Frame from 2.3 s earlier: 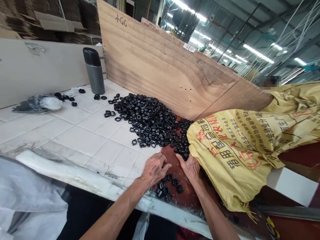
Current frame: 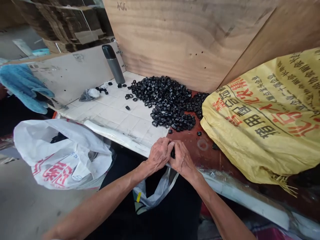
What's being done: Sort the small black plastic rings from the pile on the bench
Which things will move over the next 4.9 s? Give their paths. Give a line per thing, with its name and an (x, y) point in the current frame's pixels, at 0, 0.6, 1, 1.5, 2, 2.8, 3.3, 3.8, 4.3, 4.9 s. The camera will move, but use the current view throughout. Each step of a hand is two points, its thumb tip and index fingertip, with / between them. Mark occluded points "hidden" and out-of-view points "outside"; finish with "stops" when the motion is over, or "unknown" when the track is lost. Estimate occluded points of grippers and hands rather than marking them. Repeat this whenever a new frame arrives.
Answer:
handful of black plastic parts: (173, 152) (154, 176) hidden hidden hidden hidden hidden hidden hidden hidden
small black plastic ring: hidden hidden hidden hidden (159, 131) (159, 133) (161, 133) (165, 135) stops
left hand: (172, 144)/(173, 145) (152, 167)/(154, 171) (158, 154)/(157, 154) (172, 133)/(170, 130) (161, 132)/(162, 126) (165, 141)/(163, 130) (163, 136)/(162, 132) stops
right hand: (166, 153)/(168, 145) (151, 180)/(150, 167) (191, 155)/(189, 149) (180, 135)/(178, 134) (173, 133)/(171, 132) (173, 131)/(171, 130) (170, 134)/(169, 132) (168, 135)/(167, 130) (168, 135)/(168, 140) (167, 136)/(168, 140)

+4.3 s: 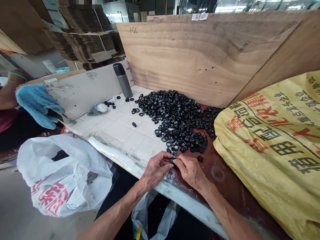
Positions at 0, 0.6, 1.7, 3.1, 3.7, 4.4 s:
small black plastic ring: (172, 161) (171, 159) (176, 179) stops
left hand: (174, 164)/(173, 158) (173, 162)/(171, 156) (173, 158)/(173, 154) (175, 158)/(176, 153) (175, 156)/(174, 147) (177, 156)/(175, 148)
right hand: (177, 160)/(176, 166) (175, 162)/(177, 167) (195, 154)/(195, 154) (184, 155)/(183, 150) (179, 153)/(177, 149) (179, 153)/(176, 150)

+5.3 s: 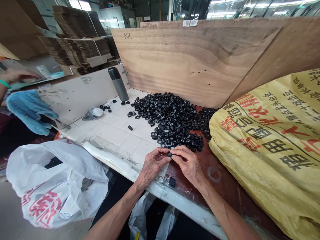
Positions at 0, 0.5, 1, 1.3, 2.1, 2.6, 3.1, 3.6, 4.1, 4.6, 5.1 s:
small black plastic ring: (170, 155) (170, 154) (169, 154) (171, 156) (170, 153) (170, 155) (172, 168) (163, 179) stops
left hand: (171, 159)/(169, 152) (171, 158)/(169, 152) (170, 157)/(168, 151) (171, 158)/(169, 152) (171, 157)/(169, 151) (171, 158)/(169, 150) (167, 169)/(175, 163) (169, 156)/(172, 151) (170, 157)/(173, 156) (170, 160)/(174, 152) (171, 158)/(174, 151)
right hand: (174, 155)/(170, 153) (174, 156)/(173, 157) (173, 156)/(175, 159) (175, 155)/(174, 157) (174, 155)/(173, 157) (174, 156)/(173, 157) (172, 158)/(175, 166) (181, 158)/(175, 156) (180, 157)/(177, 155) (177, 153)/(177, 150) (177, 155)/(174, 152)

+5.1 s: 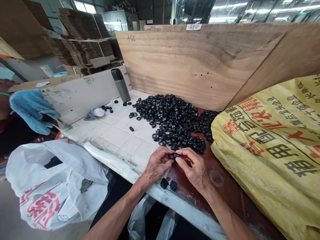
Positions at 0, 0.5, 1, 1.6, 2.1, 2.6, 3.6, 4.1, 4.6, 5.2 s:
right hand: (179, 158)/(176, 154) (177, 158)/(175, 153) (177, 158)/(177, 163) (176, 160)/(177, 162) (179, 155)/(177, 160) (178, 157)/(176, 158) unknown

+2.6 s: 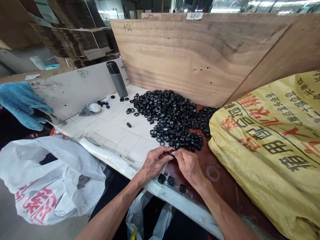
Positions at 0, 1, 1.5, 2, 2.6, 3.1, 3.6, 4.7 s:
small black plastic ring: (171, 153) hidden hidden (170, 154) (170, 156) (166, 163) (162, 170) (162, 170)
small black plastic ring: (182, 189) (182, 189) (182, 189) (182, 189) (182, 189) (180, 166) (179, 149) (170, 153)

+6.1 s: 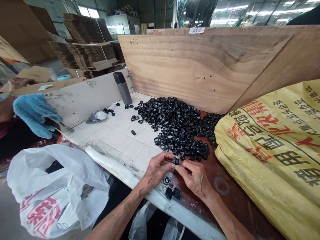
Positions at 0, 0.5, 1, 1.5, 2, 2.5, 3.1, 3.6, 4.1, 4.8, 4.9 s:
small black plastic ring: (175, 161) (176, 163) (176, 163) (178, 166) (177, 163) (178, 174) (174, 183) stops
small black plastic ring: hidden hidden hidden hidden hidden hidden (175, 154) (171, 158) (176, 155) (179, 160) (179, 160)
left hand: (175, 164)/(175, 158) (177, 167)/(177, 161) (177, 168)/(177, 162) (179, 171)/(178, 167) (178, 169)/(175, 164) (180, 175)/(180, 174) (176, 155)/(177, 154) (172, 163)/(174, 154) (178, 160)/(177, 154) (180, 164)/(180, 159) (180, 164)/(180, 160)
right hand: (178, 166)/(182, 173) (181, 164)/(179, 166) (179, 165)/(179, 165) unknown

